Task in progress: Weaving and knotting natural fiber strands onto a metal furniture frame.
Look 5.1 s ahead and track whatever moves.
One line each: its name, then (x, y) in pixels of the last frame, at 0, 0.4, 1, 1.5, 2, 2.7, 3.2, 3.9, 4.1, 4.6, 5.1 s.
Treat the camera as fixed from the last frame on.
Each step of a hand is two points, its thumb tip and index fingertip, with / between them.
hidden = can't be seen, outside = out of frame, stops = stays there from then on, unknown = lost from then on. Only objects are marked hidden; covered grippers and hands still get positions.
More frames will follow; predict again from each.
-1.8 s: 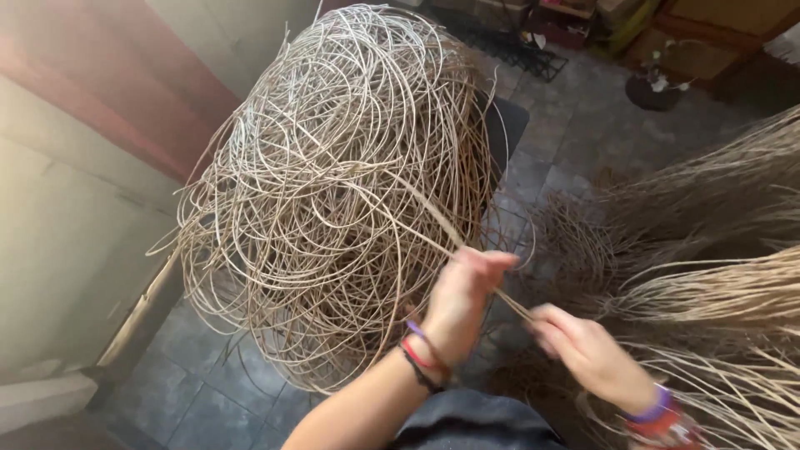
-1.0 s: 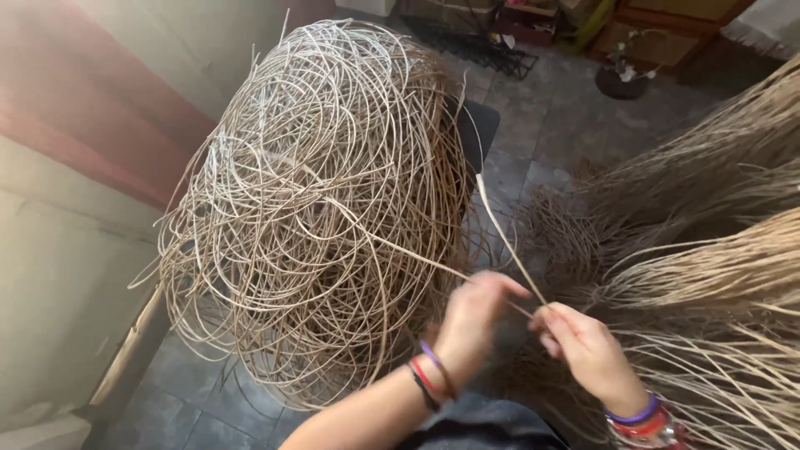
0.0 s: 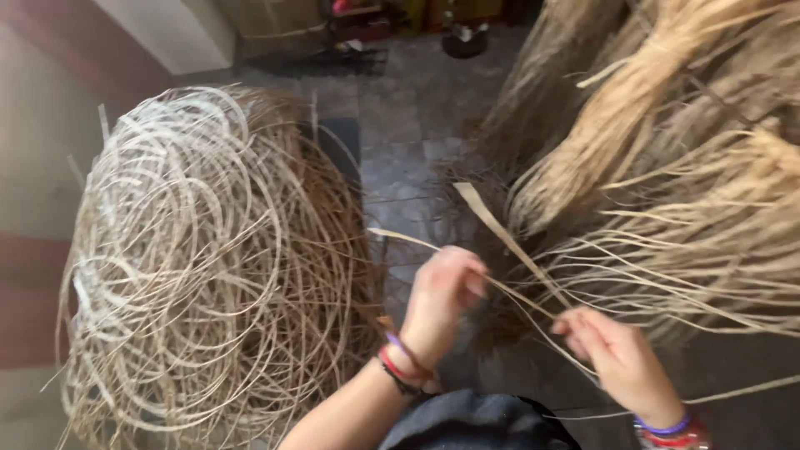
tan fiber strand: (531, 304) (611, 346) outside outside outside outside outside outside outside outside outside
left hand: (468, 262)/(482, 274) (599, 305)/(629, 298) outside (710, 367)/(688, 363) (742, 385)/(710, 379) outside outside outside outside outside outside
right hand: (575, 324)/(556, 327) (636, 380)/(604, 388) outside outside outside outside outside outside outside outside outside

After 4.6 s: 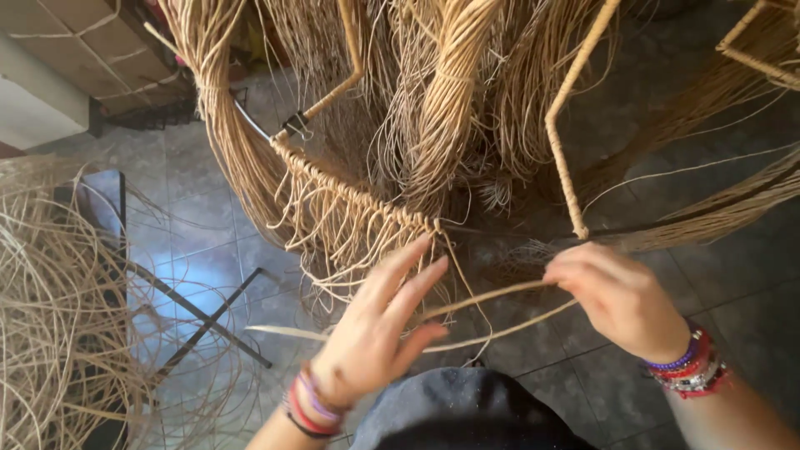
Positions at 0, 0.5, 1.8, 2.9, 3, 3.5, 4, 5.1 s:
tan fiber strand: (500, 294) (490, 241) (516, 263) (525, 275) (523, 279) (527, 269) (523, 266) (508, 270)
left hand: (448, 329)/(443, 264) (491, 259)/(477, 223) (514, 319)/(515, 291) (480, 283)/(501, 274) (498, 325)/(506, 331) (478, 328)/(474, 268) (460, 299)/(465, 257) (461, 319)/(471, 314)
right hand: (565, 283)/(549, 278) (503, 238)/(486, 218) (529, 285)/(524, 295) (542, 287)/(537, 285) (538, 284)/(534, 283) (536, 283)/(530, 295) (536, 283)/(529, 296) (506, 290)/(490, 302)

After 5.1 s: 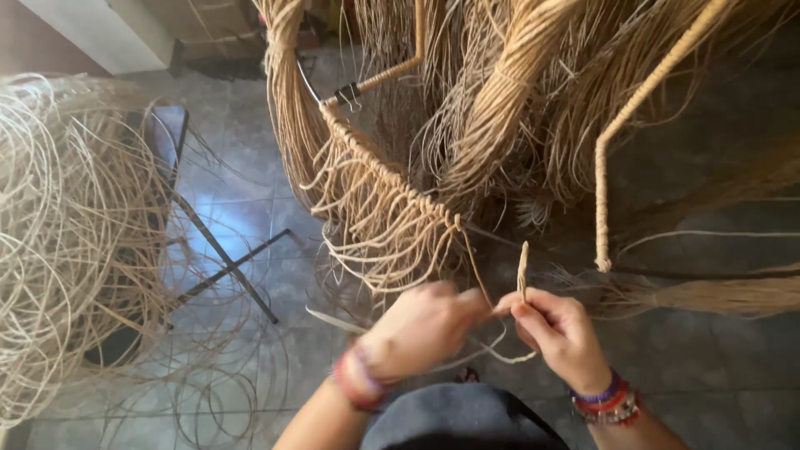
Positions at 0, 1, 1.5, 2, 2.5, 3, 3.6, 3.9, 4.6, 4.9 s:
tan fiber strand: (521, 285) (506, 262) (511, 261) (502, 268) (492, 287) (429, 239) hidden hidden hidden hidden
left hand: (462, 320)/(473, 319) (462, 151)/(465, 211) (458, 136)/(468, 190) (458, 287)/(488, 316) (450, 303)/(445, 343) (399, 251)/(401, 260) (221, 276)/(243, 277) (52, 269)/(71, 261) (63, 254)/(66, 257) (57, 265)/(62, 264)
right hand: (515, 305)/(496, 312) (515, 304)/(499, 291) (518, 310)/(507, 303) (484, 335)/(481, 314) (522, 257)/(535, 258) (529, 258)/(538, 257) (260, 303)/(238, 290) (102, 299)/(76, 285) (53, 259)/(31, 243) (81, 231)/(80, 237)

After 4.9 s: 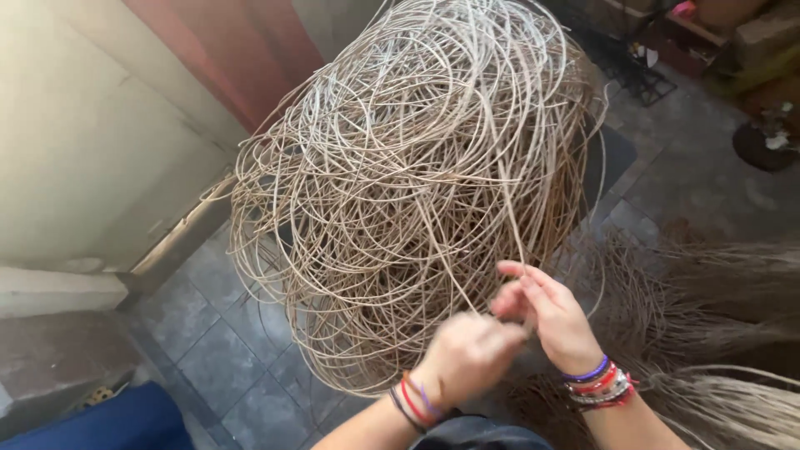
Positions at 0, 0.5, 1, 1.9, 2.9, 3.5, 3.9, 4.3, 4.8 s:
tan fiber strand: (500, 312) (582, 351) (609, 377) (605, 361) (573, 306) (579, 323) (566, 297) (598, 318) (651, 389)
left hand: (517, 341)/(521, 343) (524, 294)/(549, 307) (495, 264)/(548, 254) (575, 302)/(586, 323) (546, 273)/(536, 236) (556, 277)/(566, 287) (621, 414)/(611, 425) (638, 426)/outside (647, 444)/outside
right hand: (523, 279)/(501, 267) (607, 401)/(603, 423) (654, 438)/outside (648, 401)/(628, 395) (619, 356)/(604, 363) (597, 363)/(587, 369) (601, 335)/(574, 330) (621, 369)/(599, 332) (671, 399)/(644, 361)

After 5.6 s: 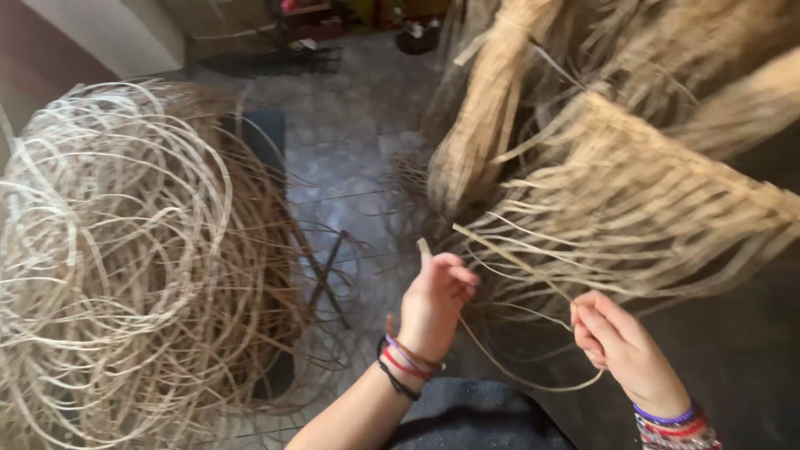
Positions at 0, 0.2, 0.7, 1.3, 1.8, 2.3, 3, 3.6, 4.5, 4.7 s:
tan fiber strand: (550, 337) (583, 302) (675, 364) (689, 366) (700, 372) (728, 385) (739, 368) (706, 365) (703, 385) (705, 389)
left hand: (427, 257)/(458, 265) (581, 335)/(591, 333) (614, 345)/(629, 362) (713, 398)/(708, 406) (664, 327)/(675, 343) (620, 286)/(630, 304) (685, 351)/(694, 360) (628, 281)/(645, 296) (678, 323)/(692, 354) (714, 361)/(736, 365)
right hand: (581, 311)/(574, 324) (601, 319)/(589, 326) (716, 387)/(700, 382) (696, 383)/(686, 381) (728, 394)/(717, 385) (786, 435)/(774, 425) (774, 412)/(744, 405) (761, 411)/(739, 423) (728, 412)/(713, 421) (713, 404)/(705, 426)

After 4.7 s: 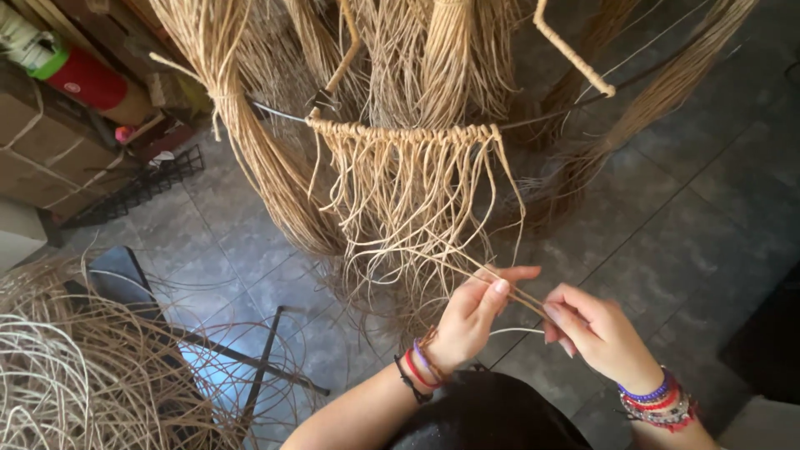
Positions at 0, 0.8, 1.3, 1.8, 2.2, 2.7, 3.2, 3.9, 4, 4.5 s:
tan fiber strand: (528, 301) (538, 315) (546, 293) (538, 285) (555, 254) (558, 244) (531, 236) (548, 207) (548, 204) (573, 182)
left hand: (503, 281)/(533, 270) (527, 300)/(521, 334) (462, 295)/(471, 289) (539, 300)/(520, 299) (517, 298)/(480, 239) (509, 303)/(474, 269) (495, 291)/(478, 265) (489, 235)/(504, 224) (487, 231)/(502, 223) (565, 209)/(533, 166)
right hand: (548, 306)/(552, 327) (555, 325)/(550, 342) (618, 325)/(606, 327) (549, 289)/(550, 296) (592, 247)/(591, 252) (605, 215)/(602, 224) (578, 210)/(582, 221) (588, 197)/(609, 208) (589, 194)/(607, 206) (595, 152)/(579, 150)

